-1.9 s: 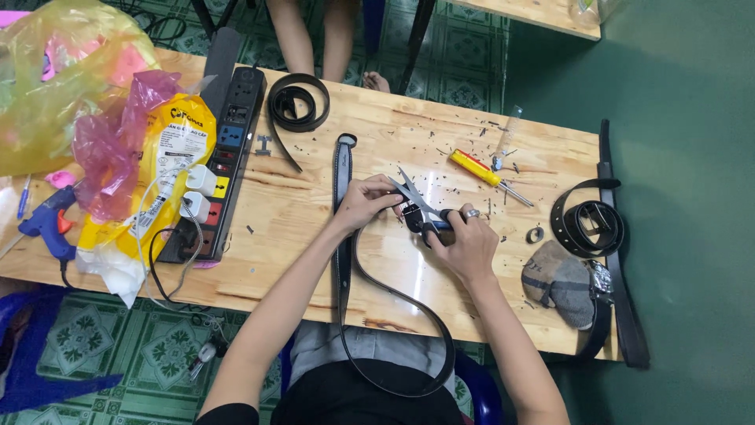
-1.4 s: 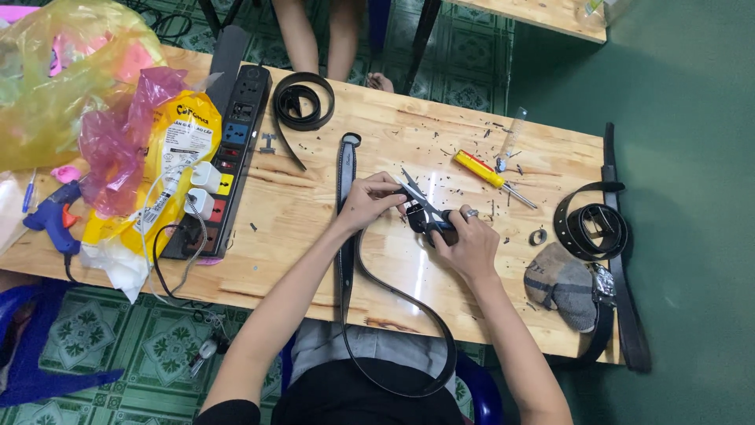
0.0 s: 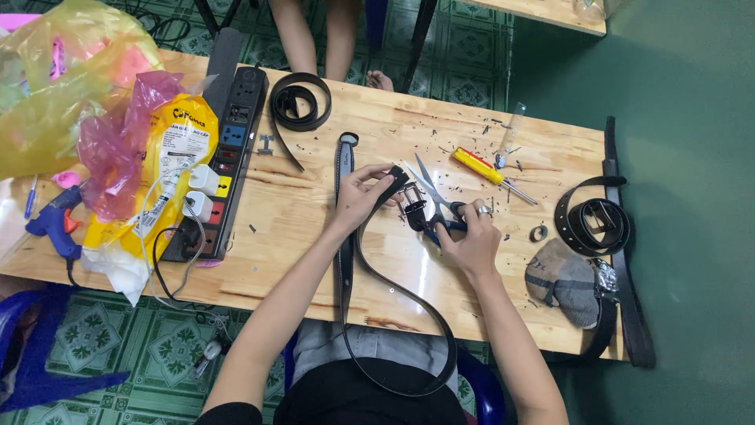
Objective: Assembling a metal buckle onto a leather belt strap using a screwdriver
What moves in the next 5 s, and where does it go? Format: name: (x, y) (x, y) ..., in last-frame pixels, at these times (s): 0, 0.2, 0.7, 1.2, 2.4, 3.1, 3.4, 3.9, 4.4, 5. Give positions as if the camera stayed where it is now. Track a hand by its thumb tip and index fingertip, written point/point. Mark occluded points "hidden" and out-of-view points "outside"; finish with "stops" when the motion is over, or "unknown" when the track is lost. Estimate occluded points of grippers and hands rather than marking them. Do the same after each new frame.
left hand: (394, 177)/(394, 164) (391, 177)/(393, 165) (393, 179)/(390, 164) (399, 189)/(397, 176) (406, 196)/(402, 182) (398, 179)/(396, 166) (397, 178)/(398, 168) (395, 179)/(395, 166) (401, 186)/(386, 158) (398, 183)/(377, 154)

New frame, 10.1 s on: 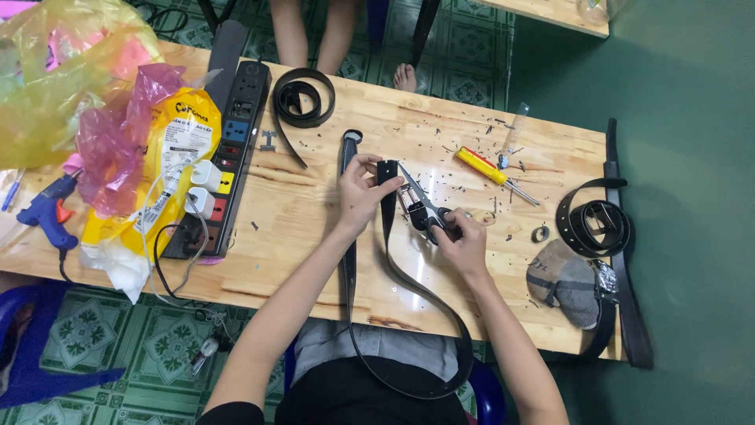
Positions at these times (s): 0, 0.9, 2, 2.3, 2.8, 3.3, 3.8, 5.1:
black-handled scissors: (427, 204) (437, 204) (442, 204) (439, 205) (435, 204) (439, 205) (437, 206) (454, 197)
left hand: (399, 179)/(379, 160) (395, 177)/(387, 153) (392, 175)/(382, 151) (395, 178)/(387, 154) (395, 178)/(389, 156) (394, 178)/(388, 156) (395, 178)/(388, 155) (395, 178)/(399, 160)
right hand: (432, 228)/(442, 225) (440, 228)/(460, 221) (446, 225)/(461, 221) (441, 228)/(459, 221) (441, 228)/(456, 219) (445, 226)/(458, 220) (443, 225)/(456, 222) (451, 219)/(466, 216)

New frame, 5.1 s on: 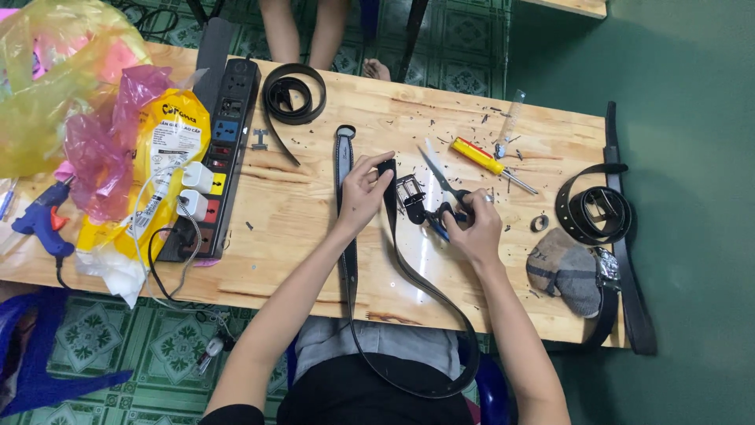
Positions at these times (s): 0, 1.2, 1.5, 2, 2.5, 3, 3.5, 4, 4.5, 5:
long black leather belt strap: (433, 292) (426, 289) (427, 290) (425, 291) (424, 290) (424, 292) (426, 291) (434, 284) (418, 294) (419, 299)
black-handled scissors: (448, 189) (442, 190) (440, 199) (434, 199) (428, 204) (424, 204) (457, 187) (461, 187) (448, 196) (469, 202)
left hand: (387, 173)/(390, 154) (378, 162)/(380, 160) (376, 163)/(377, 162) (370, 164)/(372, 163) (364, 164)/(366, 155) (366, 169)/(370, 157) (394, 185)/(382, 152) (385, 166)/(390, 159) (394, 177)/(397, 180) (416, 210)/(424, 198)
right hand: (446, 212)/(461, 208) (445, 214)/(462, 210) (440, 217)/(458, 209) (440, 219)/(457, 211) (434, 225)/(451, 214) (432, 227)/(448, 217) (454, 209)/(469, 206) (460, 208)/(467, 201) (444, 218)/(460, 212) (439, 213)/(457, 204)

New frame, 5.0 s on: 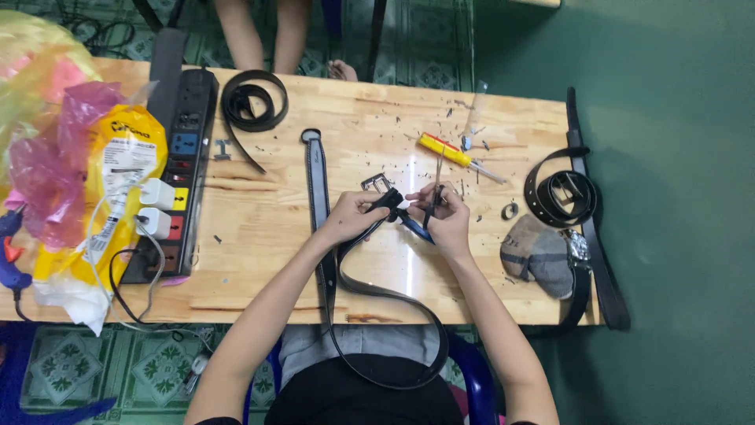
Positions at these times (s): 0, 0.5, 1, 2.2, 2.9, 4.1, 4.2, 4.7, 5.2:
black-handled scissors: (435, 195) (427, 194) (430, 196) (404, 191) (400, 190) (417, 186) (433, 191) (442, 198) (442, 196)
left hand: (386, 206)/(393, 194) (389, 216)/(397, 210) (390, 217)/(397, 216) (371, 183)/(378, 172) (375, 188)/(384, 175) (369, 179)/(375, 169) (377, 186)/(384, 187) (393, 215)/(403, 199) (388, 207)/(397, 198)

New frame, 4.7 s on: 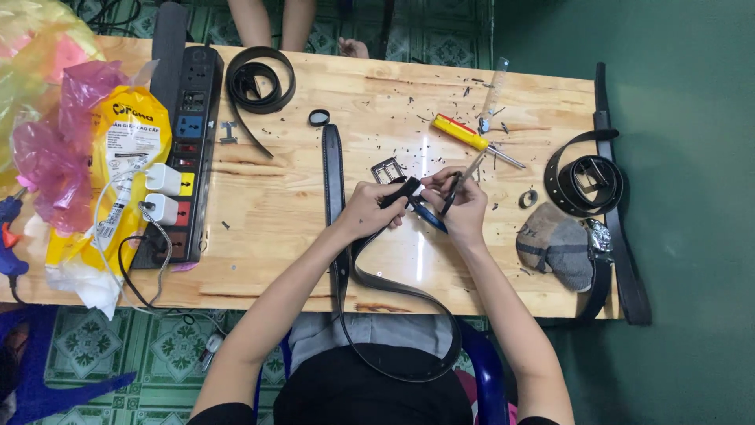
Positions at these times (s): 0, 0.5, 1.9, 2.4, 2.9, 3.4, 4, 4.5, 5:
black-handled scissors: (458, 184) (458, 182) (433, 179) (421, 187) (420, 188) (418, 194) (431, 191) (451, 194) (455, 196)
left hand: (405, 202)/(416, 186) (399, 194)/(409, 184) (383, 167)/(389, 159) (395, 181)/(404, 163) (398, 189)/(409, 174) (397, 194)/(413, 180) (391, 185)/(405, 169) (387, 180)/(398, 170) (398, 191)/(408, 173)
right hand: (421, 189)/(443, 189) (421, 190)/(439, 190) (423, 199)/(437, 186) (417, 216)/(434, 196) (416, 216)/(436, 200) (416, 222)/(431, 204) (422, 214)/(432, 205) (428, 194)/(437, 204) (421, 200)/(432, 198)

